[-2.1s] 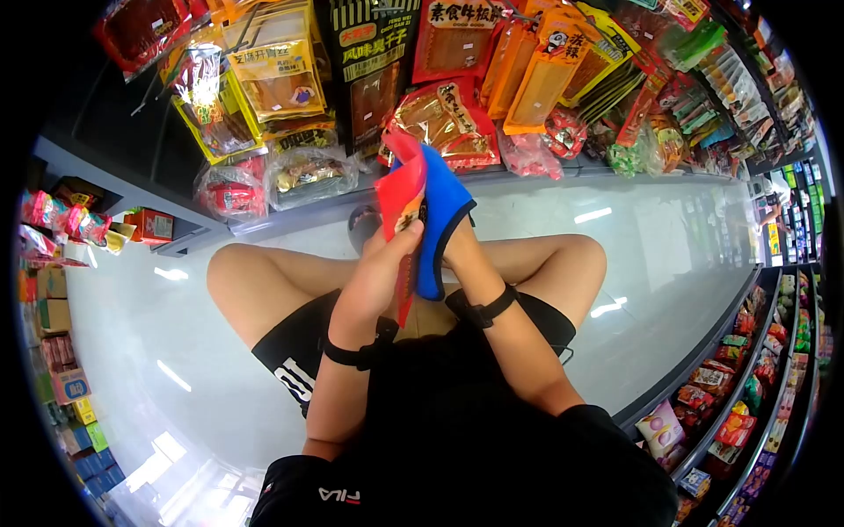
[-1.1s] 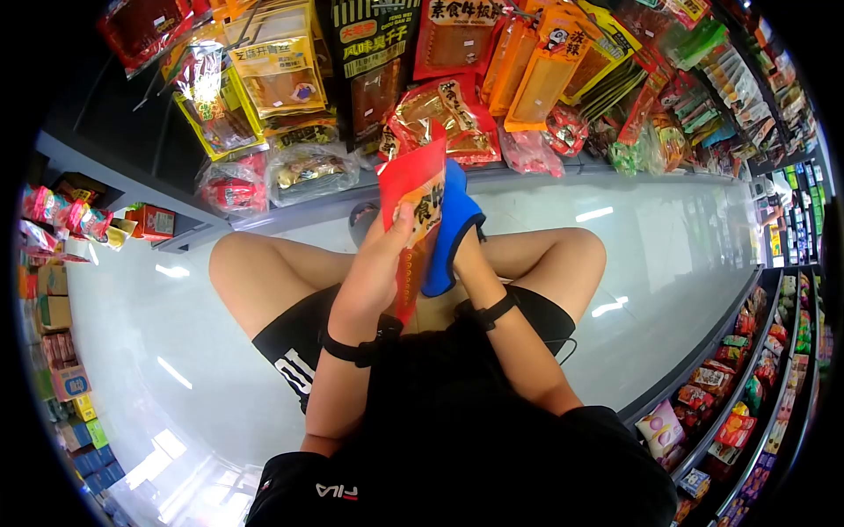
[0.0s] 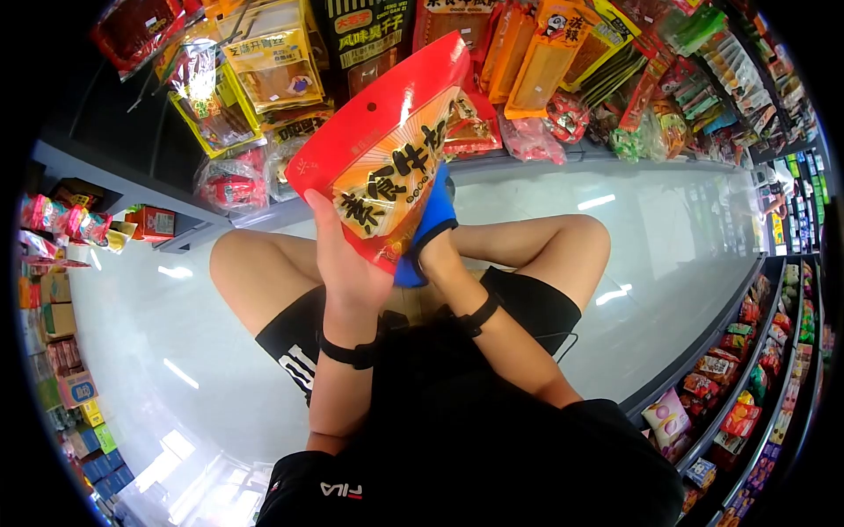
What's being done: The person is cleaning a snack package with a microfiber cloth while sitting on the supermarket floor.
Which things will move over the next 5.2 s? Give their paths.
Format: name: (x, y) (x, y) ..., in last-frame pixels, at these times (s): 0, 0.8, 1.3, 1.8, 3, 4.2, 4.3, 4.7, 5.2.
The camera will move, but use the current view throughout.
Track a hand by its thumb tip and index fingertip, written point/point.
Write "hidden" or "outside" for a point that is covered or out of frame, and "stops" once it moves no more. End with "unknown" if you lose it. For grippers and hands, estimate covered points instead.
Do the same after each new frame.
blue microfiber cloth: (435, 215) (451, 212) (453, 185) (441, 221) (486, 208) (478, 215) (485, 208) (486, 203) (477, 217)
red snack package: (388, 165) (372, 189) (380, 170) (381, 160) (432, 217) (433, 227) (440, 218) (436, 206) (429, 200)
left hand: (304, 187)/(357, 144) (287, 193)/(330, 159) (307, 194)/(351, 149) (288, 194)/(327, 141) (394, 185)/(436, 175) (403, 187)/(416, 185) (364, 175)/(368, 166) (366, 178)/(391, 174) (423, 192)/(425, 192)
right hand: (431, 165)/(396, 152) (426, 197)/(430, 180) (414, 206)/(424, 163) (443, 181)/(422, 168) (478, 192)/(432, 176) (451, 215)/(442, 185) (460, 203)/(455, 178) (461, 189)/(456, 181) (452, 200)/(455, 182)

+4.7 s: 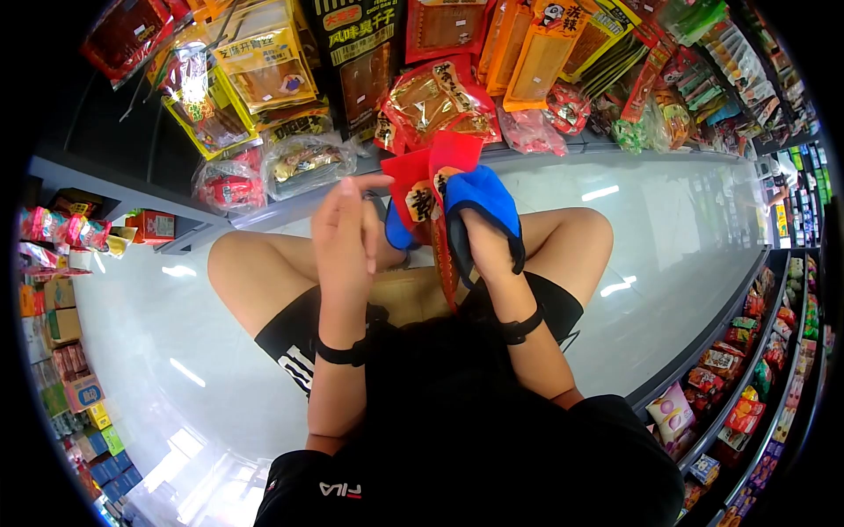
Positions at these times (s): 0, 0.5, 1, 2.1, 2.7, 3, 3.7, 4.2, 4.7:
blue microfiber cloth: (480, 200) (471, 214) (495, 191) (459, 179) (448, 188) (451, 185) (438, 197) (430, 195) (426, 205)
red snack package: (429, 204) (422, 198) (434, 169) (417, 182) (405, 200) (401, 184) (398, 185) (389, 180) (392, 176)
left hand: (354, 179)/(381, 173) (414, 191)/(418, 190) (436, 208)/(436, 198) (441, 226)/(455, 203) (393, 205)/(402, 171) (412, 201)/(415, 186) (388, 186)/(403, 169) (360, 187)/(397, 165) (348, 190)/(399, 165)
right hand: (454, 186)/(448, 177) (445, 197)/(448, 179) (463, 176)/(464, 162) (454, 170)/(427, 166) (459, 167)/(423, 155) (454, 176)/(427, 153) (404, 209)/(403, 190) (387, 202)/(391, 190) (382, 214)/(388, 194)

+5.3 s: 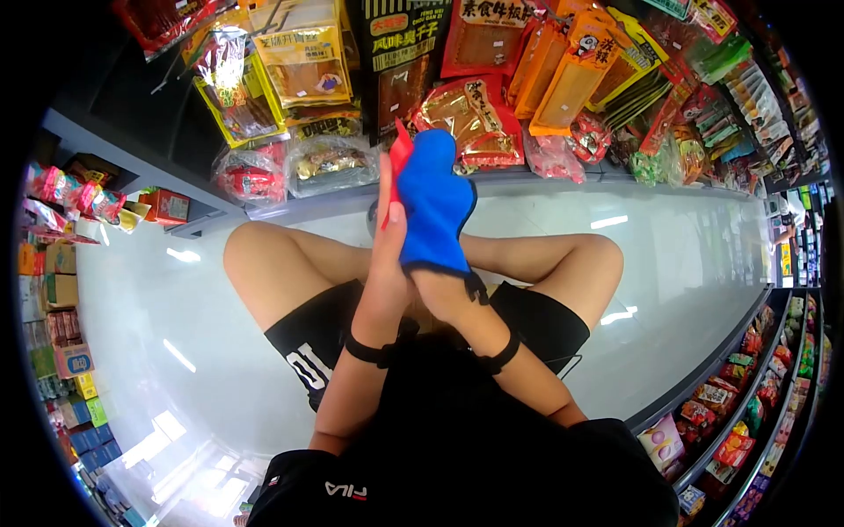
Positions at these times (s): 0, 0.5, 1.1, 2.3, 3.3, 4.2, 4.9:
blue microfiber cloth: (434, 203) (451, 158) (446, 157) (449, 209) (497, 203) (515, 152) (413, 184)
red snack package: (397, 171) (425, 216) (415, 215) (409, 215) (368, 182) (362, 191) (354, 159)
left hand: (397, 196)/(402, 154) (404, 197)/(437, 165) (406, 213)/(426, 171) (329, 204)/(399, 151) (310, 216)/(342, 179) (326, 208)/(363, 171) (361, 201)/(389, 169)
right hand: (395, 234)/(401, 196) (446, 158)/(424, 142) (450, 153)/(425, 120) (433, 176)/(398, 158) (483, 193)/(485, 169) (521, 122)/(505, 88) (382, 207)/(383, 165)

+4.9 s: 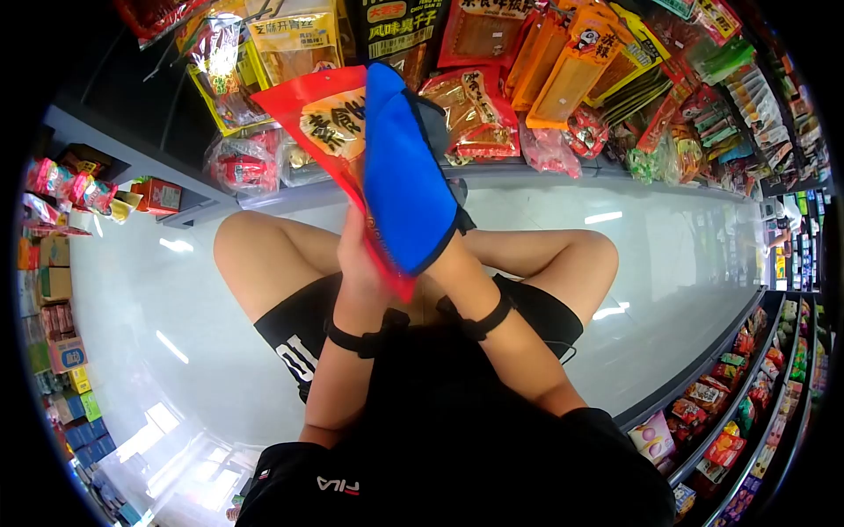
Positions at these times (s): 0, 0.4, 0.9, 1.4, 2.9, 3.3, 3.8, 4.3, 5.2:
blue microfiber cloth: (406, 174) (394, 172) (365, 204) (385, 164) (421, 189) (462, 194) (492, 178) (526, 168) (440, 225)
red snack package: (346, 148) (336, 139) (293, 158) (325, 163) (343, 176) (391, 175) (409, 189) (378, 179) (378, 172)
left hand: (352, 191)/(381, 158) (378, 200)/(400, 184) (304, 191)/(337, 160) (368, 195)/(385, 175) (307, 190)/(344, 151) (362, 193)/(396, 167) (379, 203)/(411, 184) (330, 195)/(356, 181) (339, 192)/(369, 166)
right hand: (374, 197)/(376, 154) (369, 181)/(374, 138) (350, 259)/(333, 224) (386, 166)/(354, 132) (382, 187)/(374, 153) (438, 157)/(443, 120) (471, 150)/(478, 131) (544, 143)/(533, 136) (405, 222)/(412, 192)

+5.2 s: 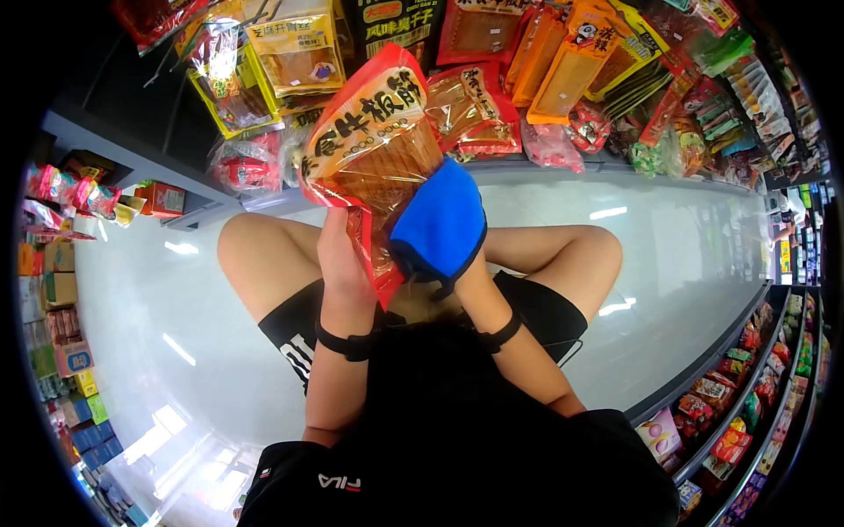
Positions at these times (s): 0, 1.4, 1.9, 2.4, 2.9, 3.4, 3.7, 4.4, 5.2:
blue microfiber cloth: (440, 221) (459, 189) (472, 202) (455, 186) (464, 197) (422, 217) (458, 219) (498, 216) (574, 162)
red snack package: (377, 169) (398, 159) (410, 158) (417, 214) (412, 190) (359, 168) (393, 179) (421, 178) (537, 84)
left hand: (338, 190)/(368, 164) (407, 201)/(423, 176) (426, 206)/(428, 178) (425, 208)/(448, 203) (416, 205)/(430, 187) (351, 189)/(349, 160) (343, 189)/(366, 164) (368, 176)/(382, 159) (508, 114)/(527, 97)
right hand: (406, 219)/(412, 188) (424, 202)/(438, 163) (436, 191)/(446, 152) (431, 185)/(424, 161) (432, 174)/(427, 146) (394, 222)/(393, 181) (433, 202)/(436, 177) (475, 202)/(476, 187) (575, 155)/(570, 157)

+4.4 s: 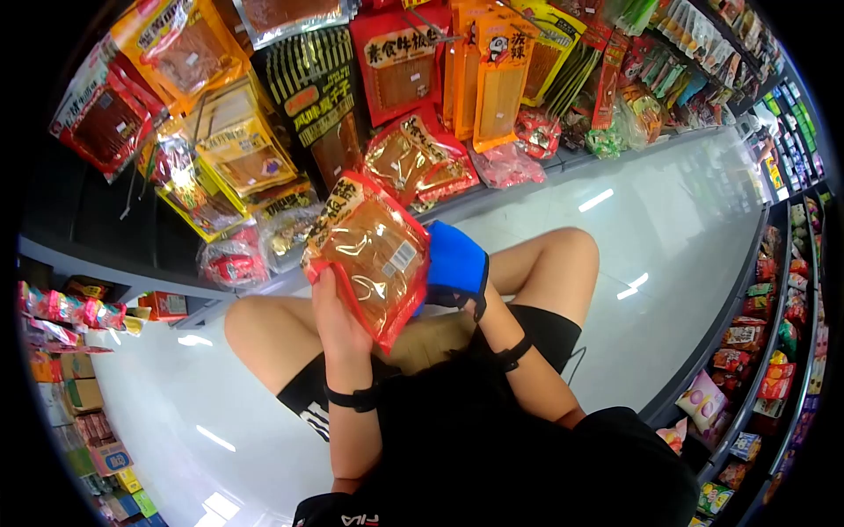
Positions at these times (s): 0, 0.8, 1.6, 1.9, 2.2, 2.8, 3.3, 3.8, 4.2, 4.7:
blue microfiber cloth: (455, 262) (522, 181) (515, 182) (510, 187) (505, 189) (502, 191) (507, 192) (504, 191) (514, 184) (493, 206)
red snack package: (369, 254) (448, 128) (418, 148) stops
red snack package: (401, 69) (401, 69) (401, 69) (399, 65) (409, 68) (427, 86) (453, 117) (452, 124) (455, 166) (433, 197)
left hand: (326, 264)/(335, 244) (438, 162)/(450, 140) (402, 138)/(400, 145) (385, 112)/(364, 98) (400, 84)/(388, 84) (417, 83)/(427, 84) (436, 121)/(446, 120) (441, 129)/(449, 127) (435, 178)/(441, 171) (414, 233)/(415, 224)
right hand: (430, 256)/(427, 241) (520, 173)/(516, 177) (515, 171)/(510, 171) (508, 176)/(504, 173) (505, 182)/(501, 176) (500, 181)/(492, 180) (508, 178)/(497, 169) (503, 179)/(495, 174) (509, 176)/(505, 174) (473, 219)/(468, 209)

